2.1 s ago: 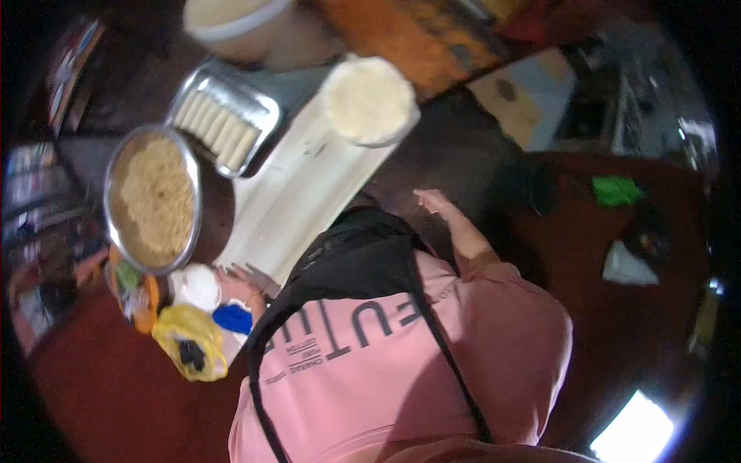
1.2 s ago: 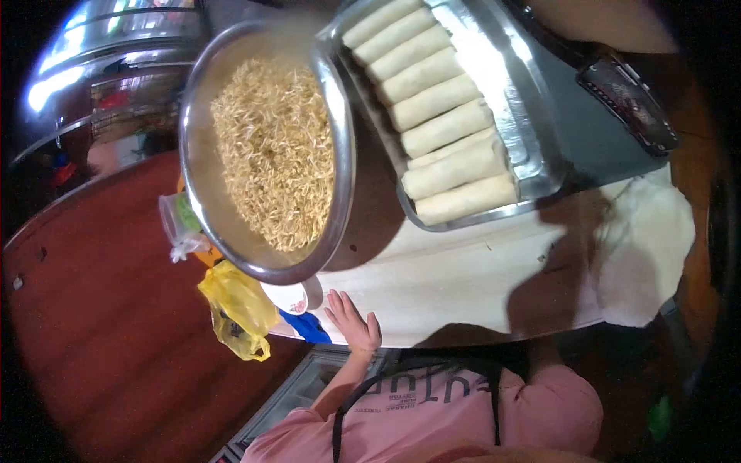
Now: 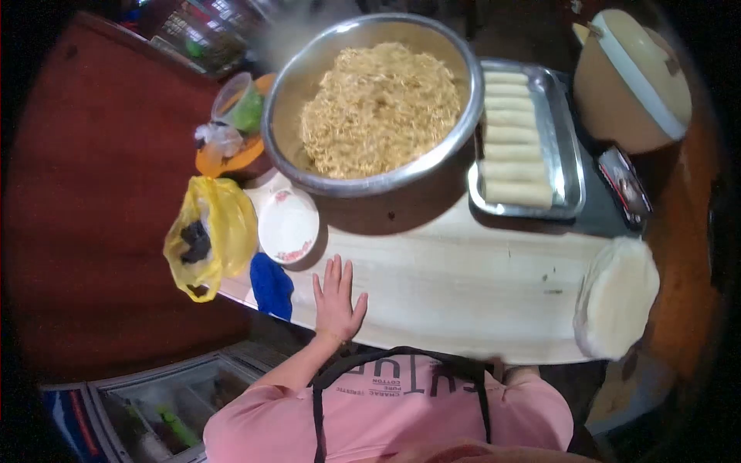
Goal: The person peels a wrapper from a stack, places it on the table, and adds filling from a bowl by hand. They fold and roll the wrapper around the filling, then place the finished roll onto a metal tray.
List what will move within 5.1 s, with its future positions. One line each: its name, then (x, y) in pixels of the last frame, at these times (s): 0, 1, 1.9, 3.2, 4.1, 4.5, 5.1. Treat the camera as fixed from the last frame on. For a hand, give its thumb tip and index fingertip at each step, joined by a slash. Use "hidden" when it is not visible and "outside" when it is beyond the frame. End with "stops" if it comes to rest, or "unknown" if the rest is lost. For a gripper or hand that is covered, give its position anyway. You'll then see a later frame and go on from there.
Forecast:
torn thin white wrapper: (622, 296) (622, 296) (622, 296) (624, 306) (629, 311) (679, 305) (680, 331)
left hand: (364, 294)/(346, 260) (356, 281)/(329, 256) (355, 289)/(337, 267) (491, 392)/(500, 383) (574, 328)/(602, 309) (572, 325)/(598, 306) (596, 336)/(621, 300)
right hand: (506, 315)/(510, 321) (630, 199)/(653, 175) (632, 222)/(646, 213) (591, 326)/(602, 317) (607, 314)/(613, 307) unknown

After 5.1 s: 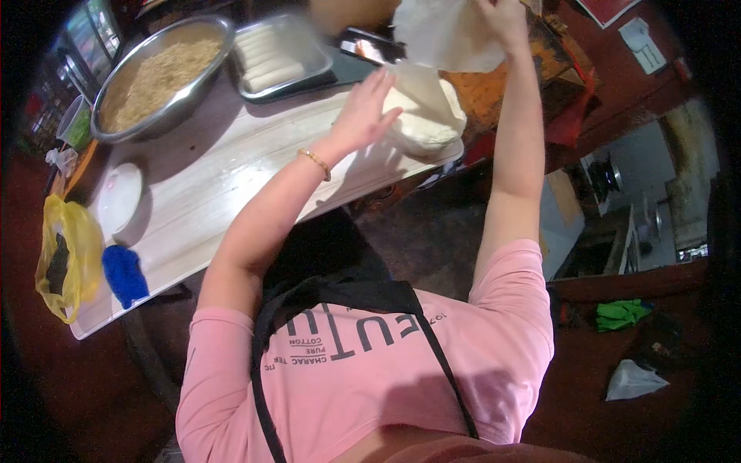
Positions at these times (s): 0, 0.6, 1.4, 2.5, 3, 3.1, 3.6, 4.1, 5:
torn thin white wrapper: (446, 32) (342, 78) (312, 136) (262, 195) (262, 195) (262, 195) (262, 195) (262, 195) hidden
round thin white wrapper: hidden (324, 74) (210, 106) (305, 109) (355, 70) (395, 67) (268, 155) (181, 153) (216, 173)
left hand: (398, 109)/(391, 72) (326, 36)/(320, 30) (221, 49)/(222, 45) (261, 93)/(267, 77) (240, 134)/(221, 133) (245, 140)/(223, 140) (260, 121)/(253, 113) (147, 144)/(155, 137) (207, 217)/(208, 201)
right hand: outside (363, 74)/(356, 60) (326, 105)/(334, 95) (324, 38)/(312, 16) (378, 18)/(377, 18) (414, 19)/(417, 20) (309, 123)/(299, 95) (229, 105)/(227, 103) (273, 147)/(256, 141)

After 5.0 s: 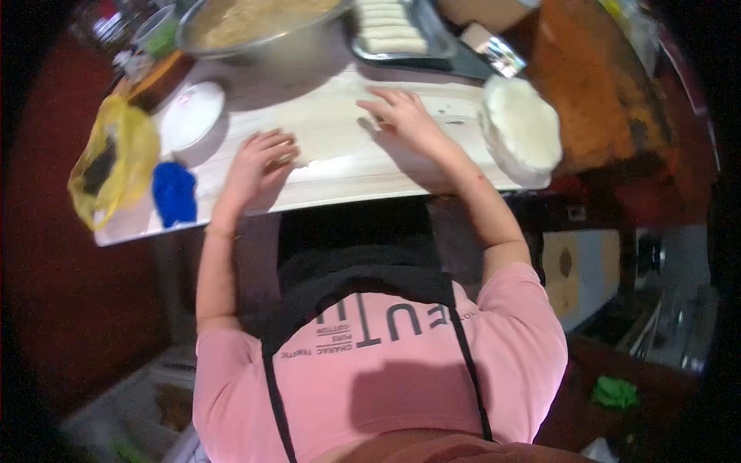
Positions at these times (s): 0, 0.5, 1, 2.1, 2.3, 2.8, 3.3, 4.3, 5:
round thin white wrapper: (523, 124) (525, 117) (524, 119) (490, 152) (417, 148) (338, 134) (327, 146) (335, 149) (335, 149)
left hand: (288, 162)/(293, 146) (314, 146)/(323, 131) (389, 151)/(395, 139) (466, 130)/(465, 65) (442, 108)/(436, 100) (284, 97)/(281, 83) (283, 154)/(265, 134) (276, 96)/(273, 95) (276, 95)/(274, 98)
right hand: (379, 115)/(363, 103) (494, 126)/(510, 115) (504, 121)/(505, 117) (481, 120)/(496, 119) (454, 98)/(443, 82) (405, 66)/(376, 80) (370, 133)/(370, 117) (257, 46)/(247, 24) (277, 36)/(269, 34)

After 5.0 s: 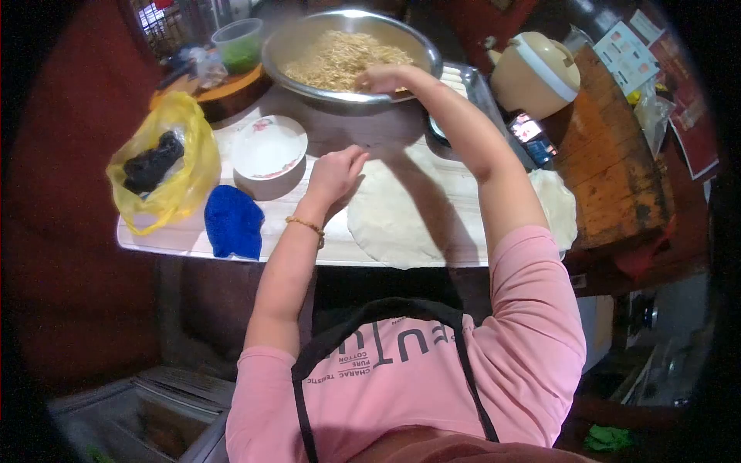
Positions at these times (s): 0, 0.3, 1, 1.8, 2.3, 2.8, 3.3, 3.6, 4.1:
handful of shredded filling: (368, 83) (370, 81) (372, 68) (383, 182) (396, 191) (400, 189) (405, 193) (401, 197) (394, 198)
left hand: (366, 154)/(360, 156) (363, 152)/(358, 152) (361, 152)/(355, 155) (399, 195)/(387, 150) (397, 210)/(396, 179) (403, 205)/(399, 180) (407, 210)/(409, 190) (395, 204)/(396, 188) (382, 191)/(390, 173)
right hand: (364, 92)/(353, 87) (372, 89)/(362, 88) (362, 75)/(353, 68) (404, 206)/(387, 190) (419, 202)/(411, 184) (420, 201)/(414, 176) (423, 196)/(419, 180) (420, 187)/(417, 179) (348, 87)/(349, 80)

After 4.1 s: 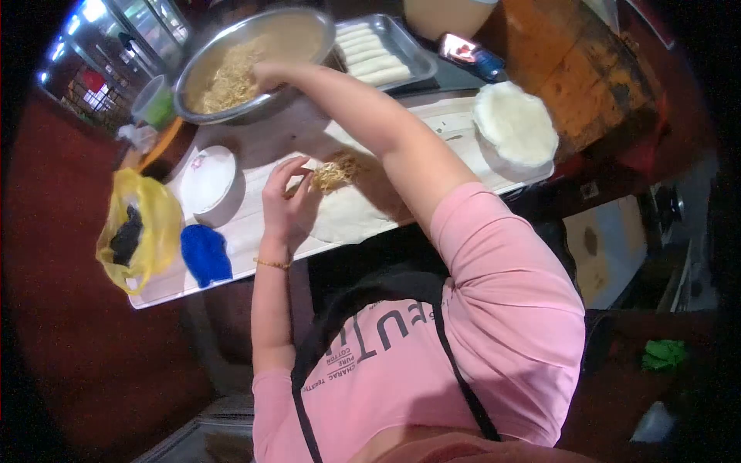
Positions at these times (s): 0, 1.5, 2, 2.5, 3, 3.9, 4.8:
handful of shredded filling: (335, 175) (335, 175) (335, 175) (335, 175) (335, 175) (326, 177) (350, 162)
pinch of shredded filling: hidden hidden (275, 80) (267, 63) (343, 161) hidden hidden
left hand: (308, 176)/(306, 156) (294, 165)/(288, 150) (294, 165)/(289, 150) (292, 164)/(287, 150) (302, 168)/(291, 148) (342, 186)/(322, 142) (351, 174)/(344, 139)
right hand: (258, 92)/(258, 85) (262, 76)/(258, 79) (277, 82)/(272, 86) (271, 66)/(263, 65) (345, 161)/(340, 157) (346, 174)/(338, 162) (368, 164)/(353, 147)

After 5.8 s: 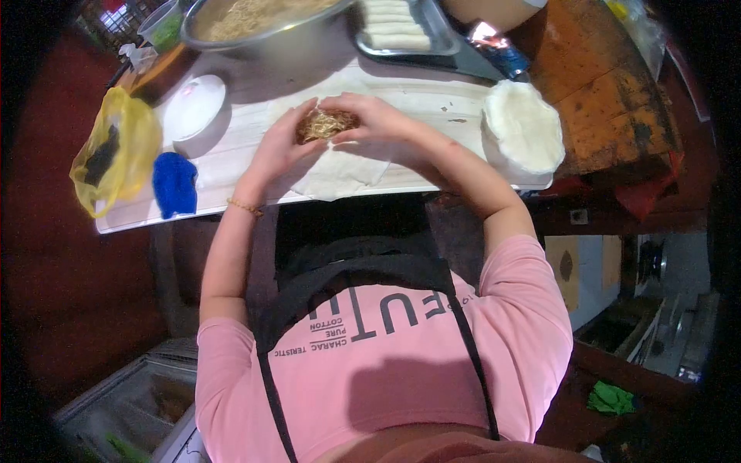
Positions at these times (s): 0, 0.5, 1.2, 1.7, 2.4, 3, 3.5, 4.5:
left hand: (321, 135)/(316, 96) (314, 128)/(301, 89) (291, 115)/(290, 103) (312, 129)/(311, 116) (315, 137)/(308, 104) (263, 115)/(251, 116) (267, 100)/(256, 102) (283, 123)/(278, 120)
right hand: (337, 134)/(321, 105) (344, 111)/(335, 91) (332, 116)/(332, 110) (334, 118)/(333, 110) (333, 131)/(317, 104) (362, 80)/(369, 76) (352, 82)/(356, 73) (355, 95)/(366, 94)

